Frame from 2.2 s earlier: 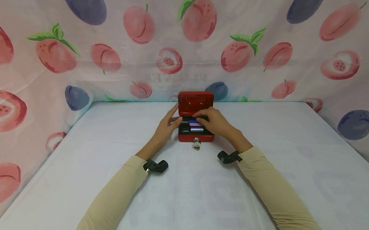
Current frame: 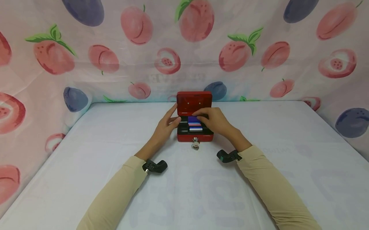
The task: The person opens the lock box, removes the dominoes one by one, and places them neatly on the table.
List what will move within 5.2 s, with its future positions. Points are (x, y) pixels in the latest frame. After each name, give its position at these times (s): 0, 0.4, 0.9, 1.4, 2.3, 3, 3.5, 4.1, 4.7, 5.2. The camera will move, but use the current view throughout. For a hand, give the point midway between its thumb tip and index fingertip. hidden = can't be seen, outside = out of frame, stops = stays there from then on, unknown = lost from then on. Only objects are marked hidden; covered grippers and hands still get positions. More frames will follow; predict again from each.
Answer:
purple domino: (194, 119) (195, 117) (201, 111) (207, 108) (224, 106) (222, 116) stops
right hand: (196, 117) (198, 114) (203, 109) (210, 106) (226, 104) (224, 114) stops

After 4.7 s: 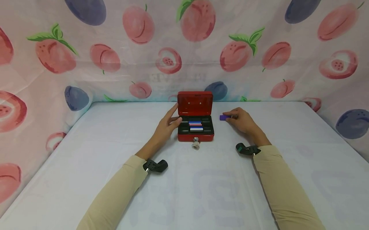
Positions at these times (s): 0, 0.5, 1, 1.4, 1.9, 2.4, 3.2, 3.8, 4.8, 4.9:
right hand: (226, 117) (226, 116) (226, 117) (226, 117) (226, 117) (227, 111) (220, 106) (207, 111) (198, 120) (198, 121)

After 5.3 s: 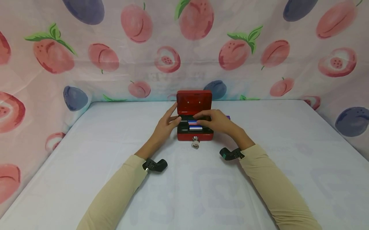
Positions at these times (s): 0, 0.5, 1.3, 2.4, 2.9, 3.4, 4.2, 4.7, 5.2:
dark blue domino: (193, 121) (193, 121) (193, 121) (193, 121) (194, 119) (195, 119) (205, 110) (216, 104) (224, 103)
right hand: (196, 121) (196, 121) (196, 122) (197, 120) (197, 118) (197, 117) (207, 107) (219, 101) (226, 100)

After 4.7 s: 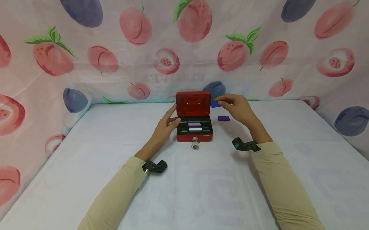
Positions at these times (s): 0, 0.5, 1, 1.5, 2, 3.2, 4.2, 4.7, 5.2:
dark blue domino: (216, 105) (223, 103) (230, 104) (234, 107) (236, 112) (235, 117) stops
right hand: (218, 102) (225, 101) (232, 101) (236, 104) (238, 109) (237, 115) stops

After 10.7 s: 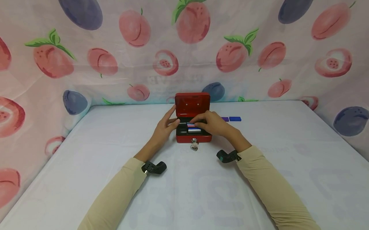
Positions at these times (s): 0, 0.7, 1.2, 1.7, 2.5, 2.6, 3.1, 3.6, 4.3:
light blue domino: (192, 125) (193, 124) (193, 123) (194, 121) (198, 118) (200, 117) (209, 111) (218, 108) (224, 115)
right hand: (193, 124) (194, 124) (195, 122) (195, 119) (199, 115) (201, 114) (209, 109) (220, 106) (227, 112)

